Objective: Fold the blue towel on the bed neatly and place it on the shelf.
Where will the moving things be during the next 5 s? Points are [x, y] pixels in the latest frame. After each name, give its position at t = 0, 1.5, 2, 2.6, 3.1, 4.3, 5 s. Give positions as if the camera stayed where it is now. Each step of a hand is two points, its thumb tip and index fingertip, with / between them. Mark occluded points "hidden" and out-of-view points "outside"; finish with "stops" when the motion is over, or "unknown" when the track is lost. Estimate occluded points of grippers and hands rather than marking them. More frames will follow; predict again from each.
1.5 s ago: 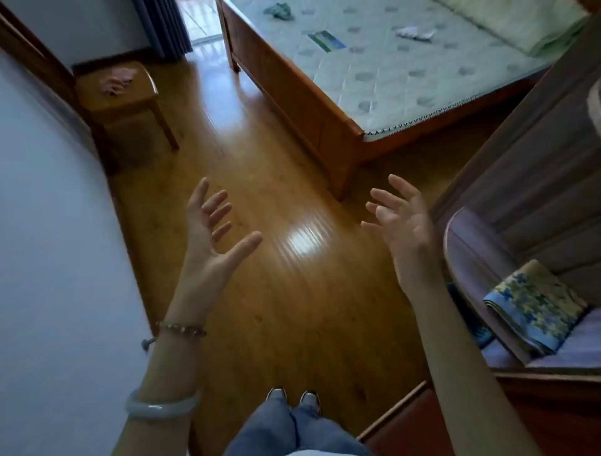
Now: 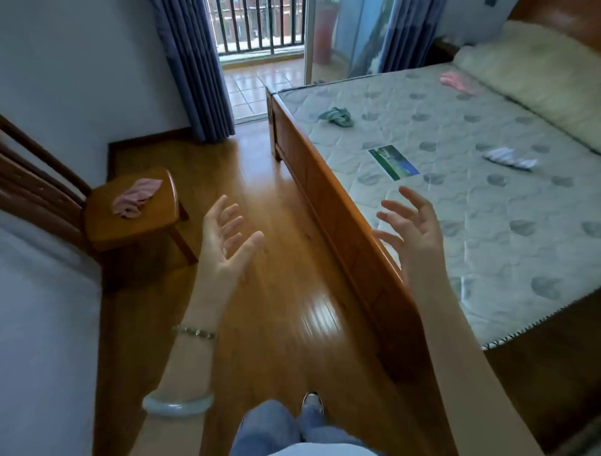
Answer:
light blue-green towel: [336, 117] [336, 117] [336, 117] [336, 117] [336, 117] [338, 98] [333, 94]
left hand: [263, 230]/[229, 192] [258, 12]/[254, 6] [293, 12]/[296, 8] [317, 16]/[327, 12] [328, 84]/[335, 81] [341, 93]/[339, 93] [336, 85]/[336, 85]
right hand: [386, 209]/[398, 184] [304, 12]/[309, 3] [325, 14]/[332, 10] [331, 18]/[344, 20] [338, 81]/[348, 84] [338, 100]/[340, 103] [349, 105]/[351, 104]

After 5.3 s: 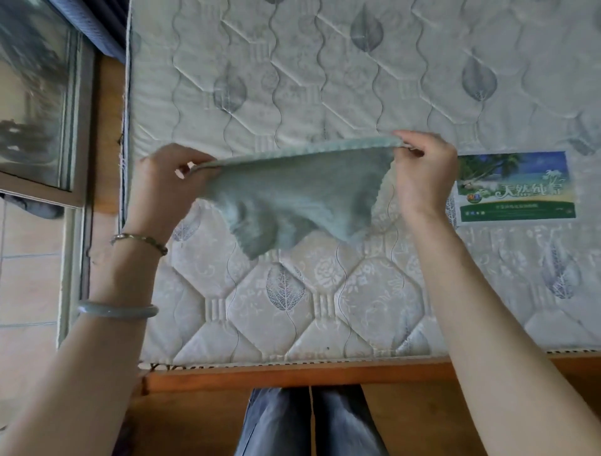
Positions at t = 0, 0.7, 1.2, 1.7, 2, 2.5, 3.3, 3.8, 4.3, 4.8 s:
light blue-green towel: [299, 196] [308, 217] [306, 272] [304, 246] [306, 245] [305, 245] [307, 245] [275, 235] [272, 246] [266, 245]
left hand: [210, 168]/[211, 157] [241, 266]/[245, 260] [240, 330]/[244, 329] [238, 227]/[237, 218] [240, 218]/[234, 207] [302, 261]/[294, 231] [323, 260]/[308, 226] [308, 236]/[302, 232] [249, 242]/[246, 230] [252, 236]/[237, 217]
right hand: [402, 151]/[393, 128] [394, 269]/[379, 257] [387, 324]/[376, 317] [372, 230]/[374, 226] [374, 222]/[378, 216] [310, 254]/[315, 227] [354, 247]/[361, 237] [298, 247]/[296, 232] [298, 253]/[296, 238] [285, 243]/[281, 225]

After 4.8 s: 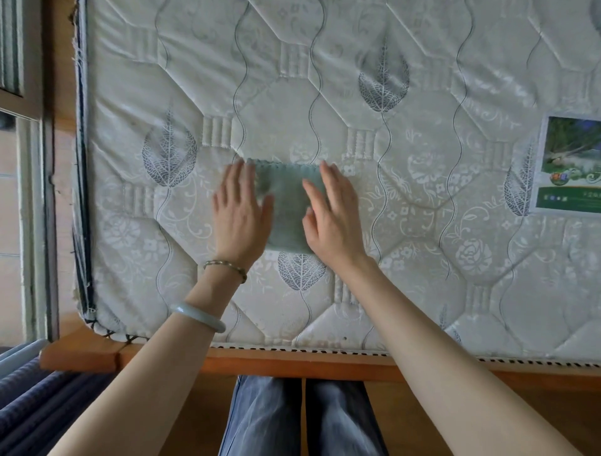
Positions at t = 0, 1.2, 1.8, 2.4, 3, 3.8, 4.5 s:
light blue-green towel: [286, 207] [291, 210] outside hidden hidden hidden hidden
left hand: [268, 193]/[248, 162] [262, 203]/[254, 214] outside/[530, 168] unknown
right hand: [312, 207]/[309, 181] [313, 216]/[317, 214] outside unknown

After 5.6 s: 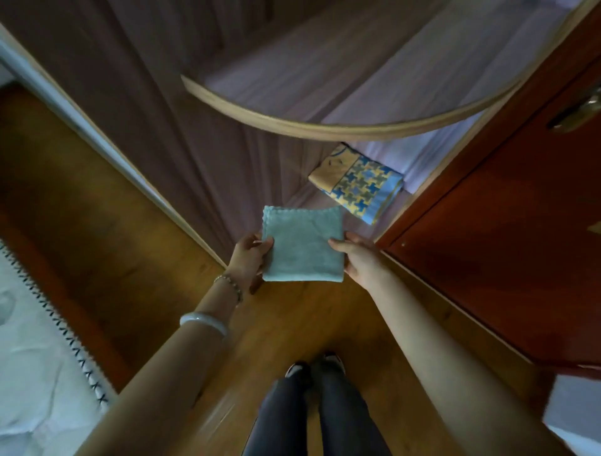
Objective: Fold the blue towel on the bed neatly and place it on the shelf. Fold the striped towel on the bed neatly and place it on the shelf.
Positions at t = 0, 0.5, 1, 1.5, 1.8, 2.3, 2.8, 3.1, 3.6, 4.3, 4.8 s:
light blue-green towel: [303, 244] [293, 231] [287, 232] [285, 230] [285, 230] [285, 230] [285, 230] hidden hidden hidden hidden
left hand: [272, 239]/[271, 244] [274, 234]/[270, 237] [287, 243]/[276, 234] [290, 237]/[275, 218] [245, 249]/[206, 218] unknown
right hand: [326, 245]/[326, 238] [308, 226]/[312, 228] [296, 240]/[298, 229] [296, 234]/[296, 209] [259, 251]/[252, 208] outside outside outside outside outside outside

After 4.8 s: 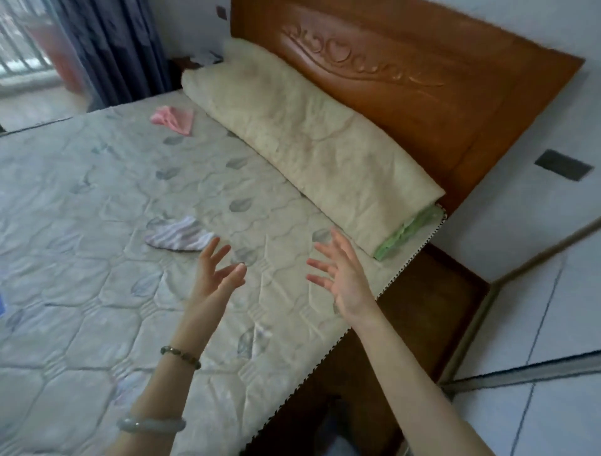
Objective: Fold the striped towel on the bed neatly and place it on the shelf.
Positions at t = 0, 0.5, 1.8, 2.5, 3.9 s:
pink and white striped towel: [179, 235] [179, 235] [179, 235] [186, 237] [214, 210]
left hand: [246, 267]/[221, 234] [287, 214]/[247, 200] [189, 218]/[169, 215] [197, 238]/[180, 238] [184, 227]/[187, 225]
right hand: [328, 237]/[329, 225] [328, 188]/[322, 180] [201, 201]/[198, 201] [202, 237]/[206, 233] [240, 199]/[242, 191]

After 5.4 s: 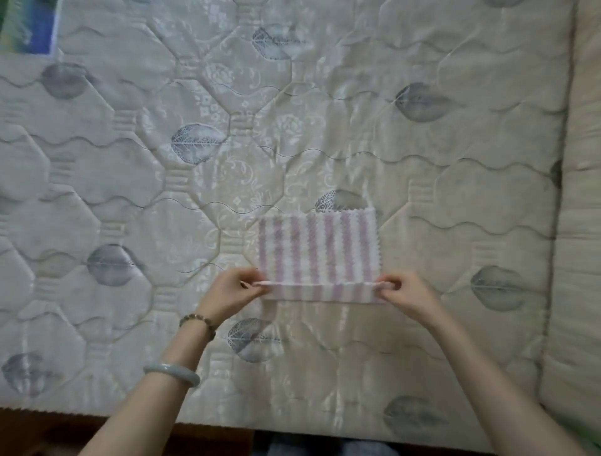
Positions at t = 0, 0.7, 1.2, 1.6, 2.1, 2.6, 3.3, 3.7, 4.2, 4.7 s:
pink and white striped towel: [319, 257] [316, 242] [318, 243] [318, 242] [313, 242] [284, 245] [284, 248] [290, 245] [289, 249] [270, 256]
left hand: [269, 288]/[266, 291] [268, 222]/[248, 213] [308, 259]/[299, 226] [328, 263]/[316, 226] [327, 240]/[324, 228] [266, 242]/[261, 226] [284, 248]/[276, 219] [287, 253]/[277, 223] [274, 246]/[263, 250] [246, 263]/[247, 262]
right hand: [379, 294]/[371, 292] [368, 217]/[384, 205] [329, 245]/[331, 220] [363, 235]/[378, 214] [347, 240]/[352, 234] [310, 256]/[308, 239] [286, 247]/[293, 217] [295, 258]/[302, 220] [298, 246]/[305, 249] [284, 247]/[293, 239]

